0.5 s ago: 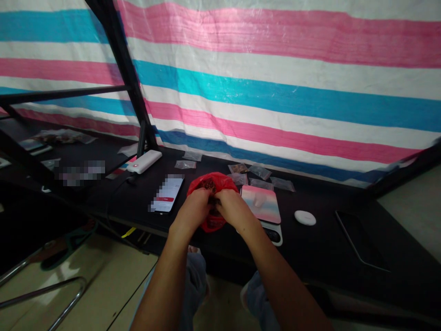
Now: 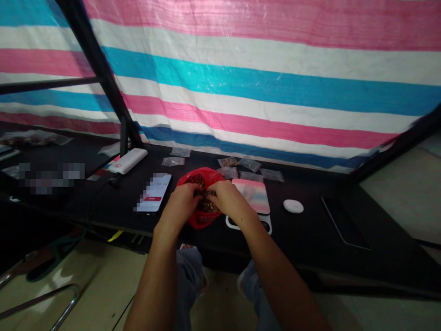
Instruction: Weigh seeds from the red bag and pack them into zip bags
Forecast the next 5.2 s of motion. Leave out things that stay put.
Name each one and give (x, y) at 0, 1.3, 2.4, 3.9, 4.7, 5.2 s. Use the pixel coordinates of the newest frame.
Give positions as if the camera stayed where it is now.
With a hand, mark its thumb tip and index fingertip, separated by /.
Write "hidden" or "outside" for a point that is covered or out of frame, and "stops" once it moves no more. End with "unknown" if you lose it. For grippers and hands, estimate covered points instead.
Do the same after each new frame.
left hand: (199, 196)/(204, 192) (257, 247)/(255, 247) (263, 257)/(256, 259) (211, 188)/(214, 190) (222, 171)/(227, 159) (220, 173)/(226, 167)
right hand: (209, 195)/(205, 198) (210, 196)/(205, 194) (210, 196)/(205, 194) (252, 186)/(246, 187) (252, 189)/(245, 187) (247, 188)/(243, 186)

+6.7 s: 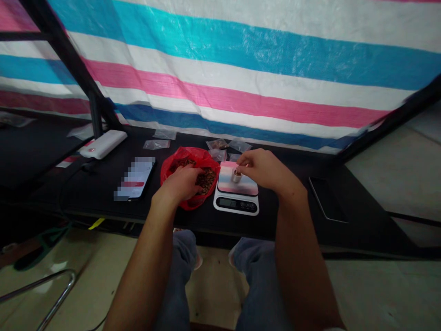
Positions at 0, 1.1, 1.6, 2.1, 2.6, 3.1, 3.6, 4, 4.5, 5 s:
left hand: (199, 187)/(203, 173) (220, 169)/(225, 168) (237, 170)/(241, 174) (238, 170)/(246, 168) (227, 174)/(234, 169) (226, 174)/(230, 177) (222, 173)/(226, 176) (221, 169)/(226, 170) (227, 177)/(231, 177) (233, 166)/(233, 168)
right hand: (240, 169)/(236, 169) (246, 161)/(243, 161) stops

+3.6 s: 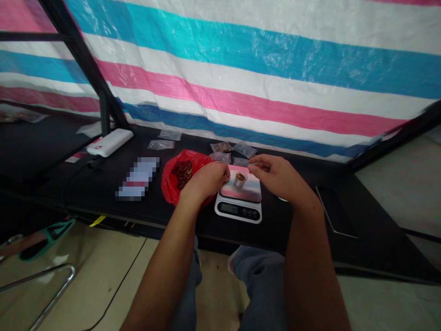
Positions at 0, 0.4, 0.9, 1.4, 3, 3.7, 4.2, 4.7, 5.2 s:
red plastic bag of seeds: (187, 177) (187, 177) (187, 177) (187, 177) (187, 177) (187, 177) (193, 185) (183, 178) (185, 178)
left hand: (225, 177)/(229, 180) (224, 173)/(230, 174) (230, 181)/(234, 182) (237, 171)/(237, 173) (211, 199)/(217, 199) (243, 172)/(243, 175) (201, 162)/(206, 163) (193, 150)/(196, 151) (187, 168)/(196, 168)
right hand: (250, 167)/(246, 167) (251, 167)/(247, 167) (251, 167)/(246, 166) (251, 167)/(247, 167) (251, 168)/(246, 168) (252, 167)/(247, 166) (219, 178)/(215, 179) (201, 190)/(203, 193) (191, 189)/(191, 180)

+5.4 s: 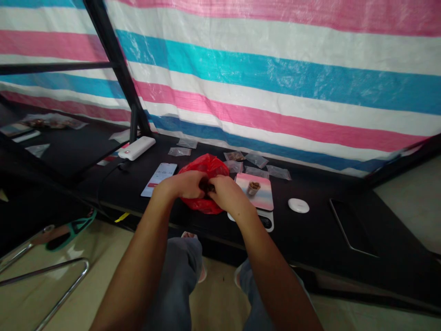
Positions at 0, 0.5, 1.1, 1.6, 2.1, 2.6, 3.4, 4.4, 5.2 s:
left hand: (201, 193)/(208, 189) (202, 185)/(207, 185) (209, 184)/(213, 183) (215, 186)/(220, 185) (216, 189)/(223, 187) (232, 224)/(232, 223) (254, 177)/(253, 180) (241, 177)/(245, 177) (216, 183)/(219, 184)
right hand: (209, 191)/(207, 188) (215, 183)/(211, 186) (257, 180)/(252, 184) (256, 181)/(250, 183) (255, 182)/(249, 180) (274, 199)/(268, 198) (263, 195)/(258, 198) (259, 181)/(253, 182) (266, 182)/(260, 181)

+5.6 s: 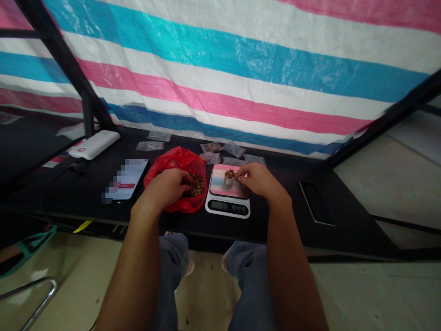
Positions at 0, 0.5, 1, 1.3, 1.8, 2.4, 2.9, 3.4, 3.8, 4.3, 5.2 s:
small clear cup: (229, 178) (229, 178) (229, 178) (229, 178) (229, 178) (229, 178) (229, 179) (230, 177) (230, 176) (230, 177) (217, 175)
small clear zip bag: (210, 158) (210, 158) (210, 158) (210, 158) (213, 157) (213, 139) (205, 172) (210, 177) (215, 180) (216, 180) (210, 177)
left hand: (187, 186)/(192, 185) (188, 183)/(193, 180) (192, 179)/(195, 179) (194, 178)/(197, 178) (212, 163)/(225, 150) (210, 142)/(219, 125) (212, 173)/(212, 163) (215, 181)/(217, 162) (223, 189)/(222, 163) (220, 187)/(223, 162) (220, 186)/(221, 163)
right hand: (240, 178)/(235, 180) (236, 173)/(235, 174) (237, 174)/(234, 173) (237, 174)/(234, 175) (240, 169)/(237, 168) (243, 171)/(239, 169) (232, 184)/(232, 172) (229, 180)/(229, 175) (233, 180)/(227, 173) (230, 185)/(222, 175) (220, 178)/(210, 172)

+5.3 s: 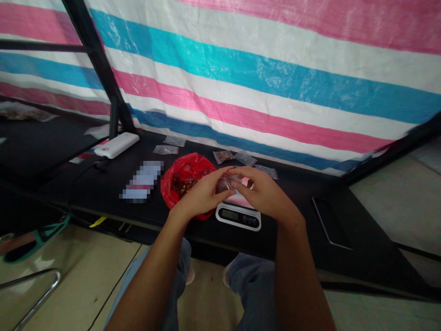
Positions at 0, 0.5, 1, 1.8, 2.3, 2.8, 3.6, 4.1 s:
small clear cup: (232, 182) (232, 177) (242, 171) (243, 188) stops
small clear zip bag: (224, 185) (225, 182) (225, 180) (222, 175) (225, 178) (232, 176) (223, 179) (225, 178)
left hand: (234, 191)/(235, 167) (237, 187)/(237, 167) (234, 186)/(231, 171) (231, 177)/(227, 156) (233, 181)/(230, 169) (232, 185)/(230, 176) (225, 169)/(222, 169) (226, 165)/(223, 168)
right hand: (232, 182)/(222, 176) (230, 178)/(223, 168) (242, 179)/(238, 160) (240, 178)/(239, 170) (236, 171)/(236, 174) (241, 166)/(242, 171) (233, 173)/(235, 173) (231, 172)/(232, 173)

